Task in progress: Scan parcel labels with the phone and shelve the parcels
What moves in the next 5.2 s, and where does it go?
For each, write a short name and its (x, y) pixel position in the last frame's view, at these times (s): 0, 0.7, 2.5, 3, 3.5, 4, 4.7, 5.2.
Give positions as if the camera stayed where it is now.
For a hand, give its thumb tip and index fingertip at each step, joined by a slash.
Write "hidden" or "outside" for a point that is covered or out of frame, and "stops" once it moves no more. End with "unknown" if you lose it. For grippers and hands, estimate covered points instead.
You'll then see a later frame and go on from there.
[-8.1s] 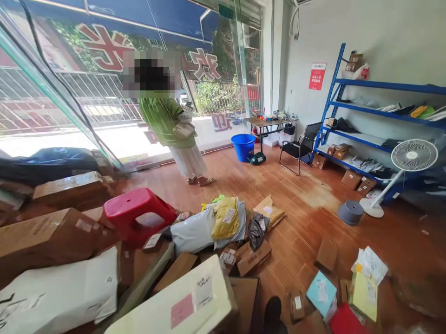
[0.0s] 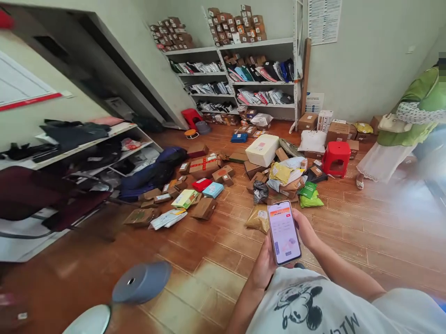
smartphone: (284, 232) (273, 217) (230, 211) (236, 209) (239, 211) stops
left hand: (269, 234)/(281, 221) (260, 217)/(271, 208) (230, 232)/(230, 206) (233, 223)/(238, 205) (235, 227)/(240, 205) (233, 234)/(241, 208) stops
right hand: (290, 212)/(283, 218) (273, 204)/(273, 207) (216, 181)/(224, 175) (240, 204)/(237, 202) (240, 218)/(238, 206) unknown

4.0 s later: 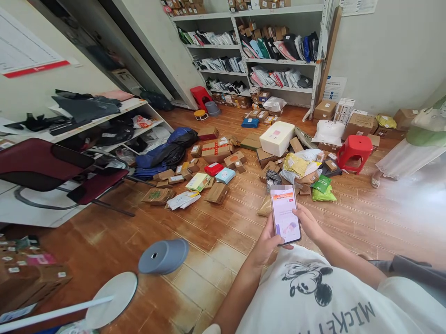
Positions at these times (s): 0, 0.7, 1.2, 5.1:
smartphone: (285, 214) (287, 216) (288, 217) (253, 64)

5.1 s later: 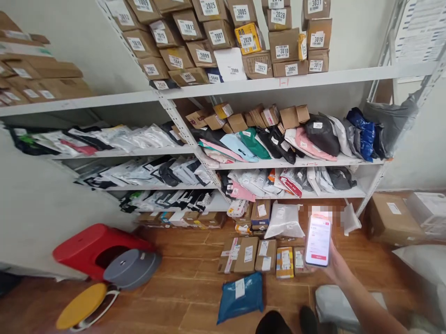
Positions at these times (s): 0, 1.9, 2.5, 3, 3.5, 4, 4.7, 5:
smartphone: (318, 238) (275, 185) (273, 187) (248, 185) (224, 220) (154, 269) outside outside
white bubble mailer with blue 53: hidden hidden (230, 198) (207, 224) (165, 271) outside outside outside
right hand: (326, 242)/(317, 227) (271, 185)/(272, 186) (274, 180)/(268, 188) (252, 179)/(246, 188) (227, 210)/(220, 222) (163, 259)/(152, 269) outside outside

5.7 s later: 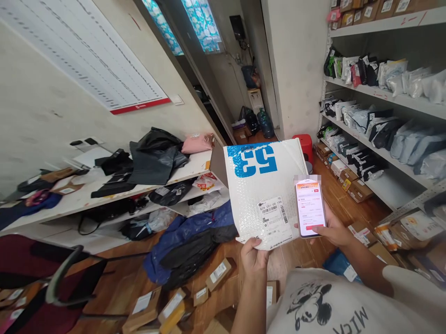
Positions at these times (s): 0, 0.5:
left hand: (260, 239)/(254, 211) (250, 239)/(244, 215)
right hand: (310, 230)/(308, 195) (301, 233)/(300, 197)

